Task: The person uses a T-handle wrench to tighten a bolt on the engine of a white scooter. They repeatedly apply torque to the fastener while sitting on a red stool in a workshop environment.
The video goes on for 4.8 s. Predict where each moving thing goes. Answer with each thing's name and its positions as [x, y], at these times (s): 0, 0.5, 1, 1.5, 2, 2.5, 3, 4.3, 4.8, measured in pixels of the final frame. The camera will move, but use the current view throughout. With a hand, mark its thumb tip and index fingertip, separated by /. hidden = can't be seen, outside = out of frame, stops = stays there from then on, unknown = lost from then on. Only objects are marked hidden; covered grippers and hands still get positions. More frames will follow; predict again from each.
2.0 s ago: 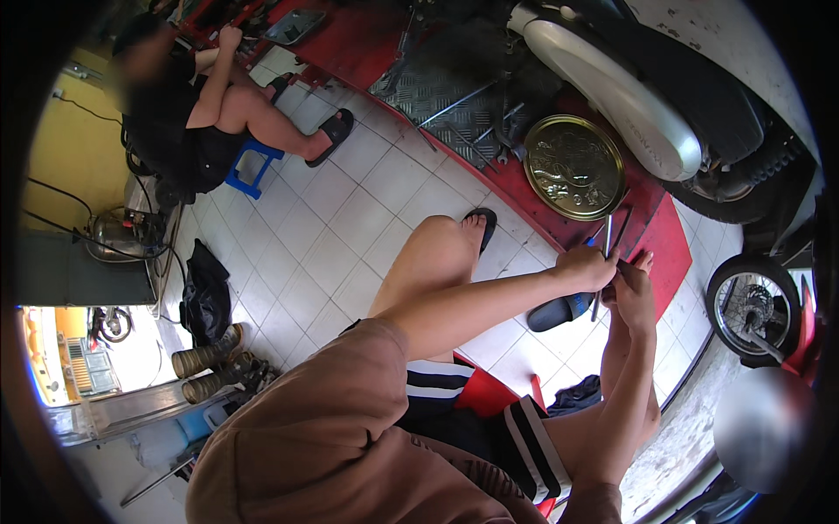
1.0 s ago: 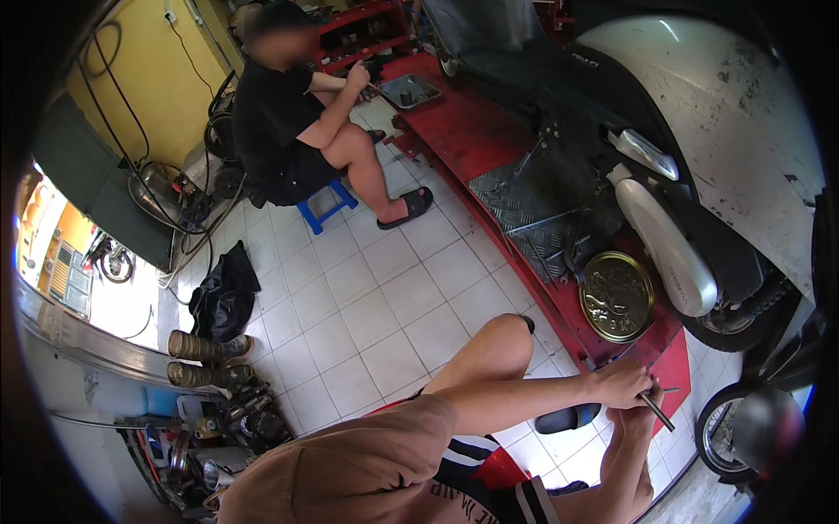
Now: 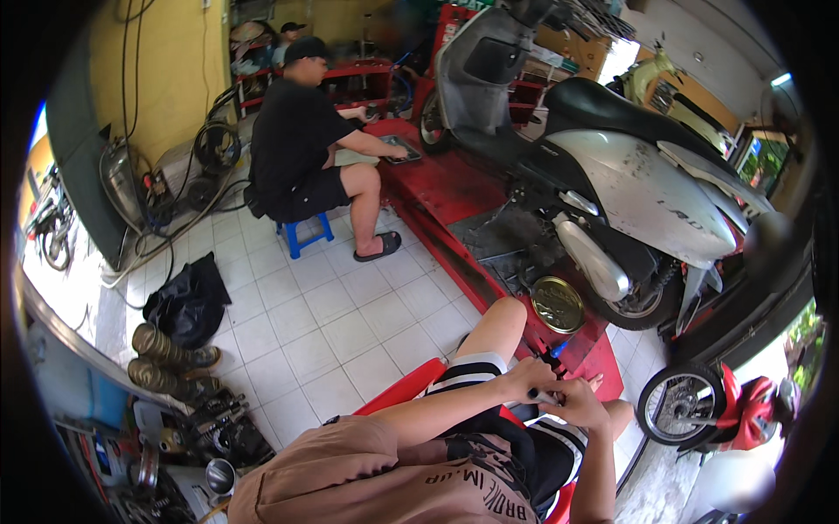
steel T-handle wrench: [545, 396] [606, 345] [620, 354] [620, 373] [613, 364] [629, 380] [642, 411] [648, 401] [654, 397]
left hand: [544, 397]/[540, 390] [566, 397]/[549, 385] [598, 414]/[597, 407] [609, 337]/[604, 343] [606, 353]/[606, 353] [617, 367]/[613, 377] [619, 389]/[609, 404] [608, 400]/[604, 414] [600, 407]/[600, 416]
right hand: [548, 408]/[543, 396] [591, 357]/[584, 364] [595, 355]/[586, 363] [627, 386]/[610, 374] [633, 366]/[613, 353] [649, 375]/[645, 379] [670, 397]/[663, 400] [658, 383]/[649, 391] [663, 375]/[650, 381]

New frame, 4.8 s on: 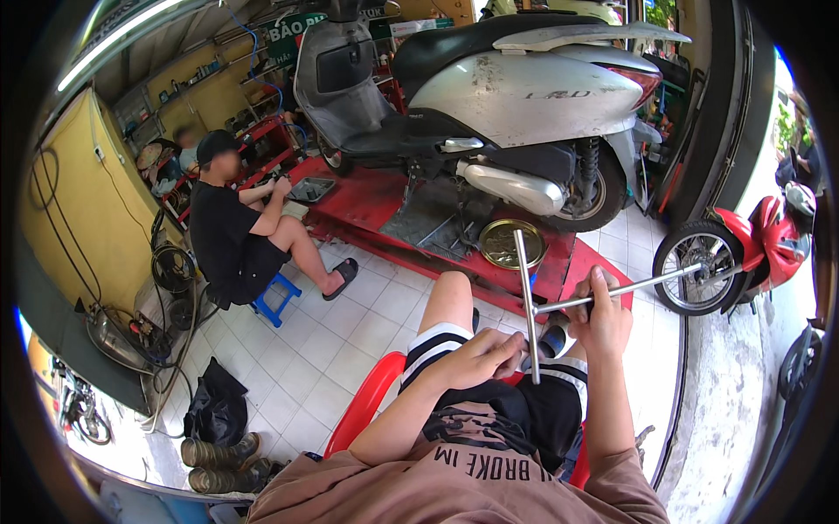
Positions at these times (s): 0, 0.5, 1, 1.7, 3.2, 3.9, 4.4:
left hand: [519, 339]/[541, 345] [505, 324]/[540, 313] [507, 301]/[535, 298] [528, 375]/[556, 353] [515, 334]/[554, 329] [549, 359]/[556, 353] [553, 343]/[569, 349]
right hand: [598, 268]/[589, 281] [604, 262]/[592, 287] [614, 258]/[601, 287] [624, 256]/[610, 290] [576, 270]/[571, 297] [621, 257]/[600, 292] [562, 268]/[555, 290]

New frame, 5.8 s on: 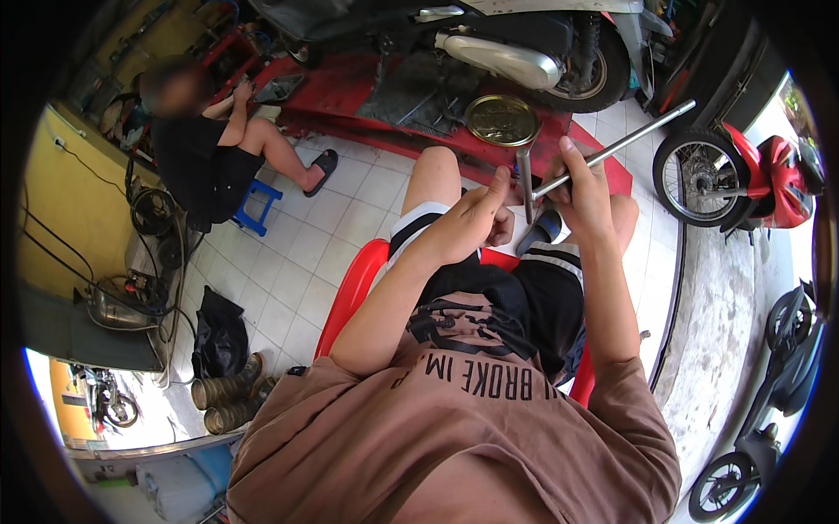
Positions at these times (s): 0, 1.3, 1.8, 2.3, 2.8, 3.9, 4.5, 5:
steel T-handle wrench: [590, 162] [607, 166] [595, 170] [567, 170] [566, 176] [574, 176] [552, 176] [557, 183]
left hand: [504, 180]/[537, 210] [530, 197]/[551, 174] [531, 229]/[541, 216] [538, 233]/[539, 231] [546, 239]/[538, 236] [532, 244]/[524, 248] [538, 258]/[521, 262] [545, 267]/[536, 259]
right hand: [563, 138]/[561, 166] [607, 133]/[602, 158] [593, 133]/[587, 160] [518, 172]/[522, 198] [519, 192]/[531, 211] [519, 187]/[526, 203] [514, 210]/[518, 203] [520, 207]/[525, 199]

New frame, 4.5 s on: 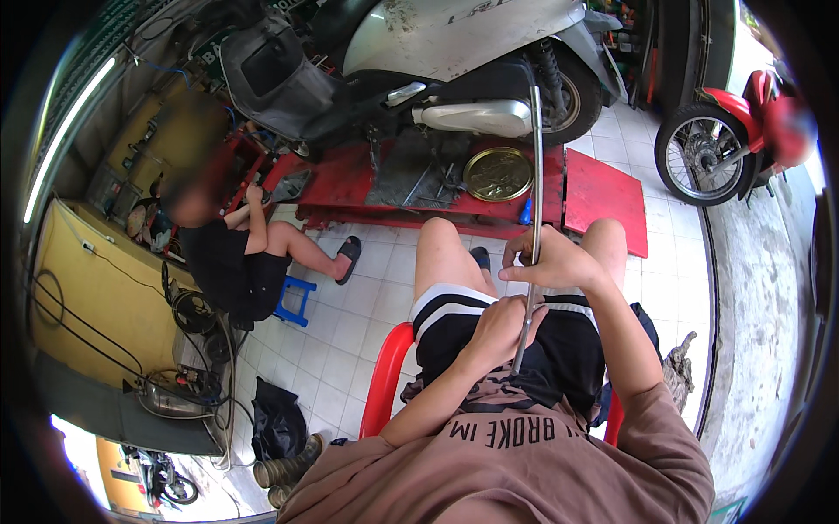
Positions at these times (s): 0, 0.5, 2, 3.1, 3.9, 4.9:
steel T-handle wrench: [537, 229] [543, 234] [527, 218] [518, 211] [530, 200] [545, 197]
left hand: [544, 309]/[530, 316] [552, 317]/[544, 309] [554, 297]/[547, 293] [528, 287]/[528, 282] [466, 266]/[470, 233] [529, 289]/[505, 234]
right hand: [504, 276]/[509, 267] [510, 271]/[515, 260] [512, 230]/[523, 241] [509, 223]/[499, 225] [517, 215]/[517, 212] [533, 196]/[532, 190]

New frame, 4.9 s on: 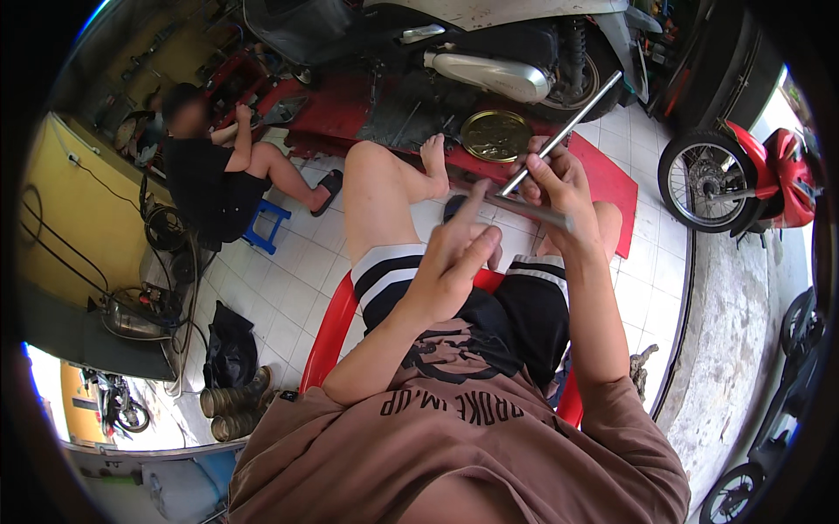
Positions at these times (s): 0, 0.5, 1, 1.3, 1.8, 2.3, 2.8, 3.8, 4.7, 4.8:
steel T-handle wrench: [541, 155] [537, 155] [532, 140] [533, 133] [527, 133] [526, 134] [525, 119] stops
left hand: [505, 244]/[490, 184] [514, 261]/[515, 225] [511, 186]/[527, 156] [511, 167]/[529, 147] [512, 170]/[520, 163] [534, 163]/[521, 171] [522, 134]/[520, 159] [506, 184]/[514, 160] [508, 173]/[505, 137] [500, 176]/[501, 141]
right hand: [529, 152]/[528, 147] [533, 147]/[528, 145] [532, 133]/[523, 136] [531, 129]/[522, 131] [531, 124]/[520, 127] [528, 123]/[519, 124] [525, 122]/[517, 125] [522, 121]/[512, 131] [525, 115]/[515, 122] [530, 115]/[519, 122]

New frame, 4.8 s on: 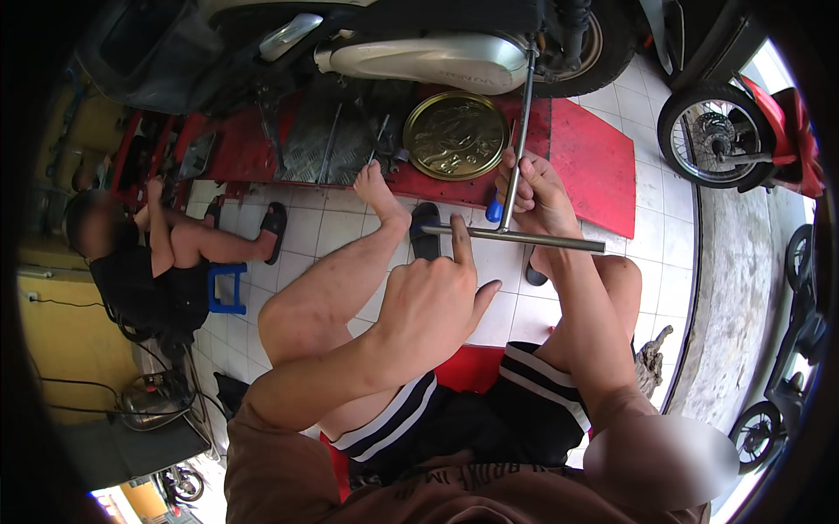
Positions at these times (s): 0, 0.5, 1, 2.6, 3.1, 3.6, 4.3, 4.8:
left hand: [490, 293]/[483, 222] [497, 300]/[496, 230] [476, 236]/[469, 201] [513, 320]/[505, 242] [511, 307]/[480, 222] [499, 310]/[476, 231] [513, 295]/[488, 221] [484, 122]/[460, 128]
right hand: [528, 155]/[507, 165] [537, 153]/[516, 158] [536, 167]/[513, 174] [520, 173]/[498, 177] [518, 172]/[496, 174] [521, 164]/[502, 167] [518, 153]/[500, 162] [531, 151]/[523, 175]

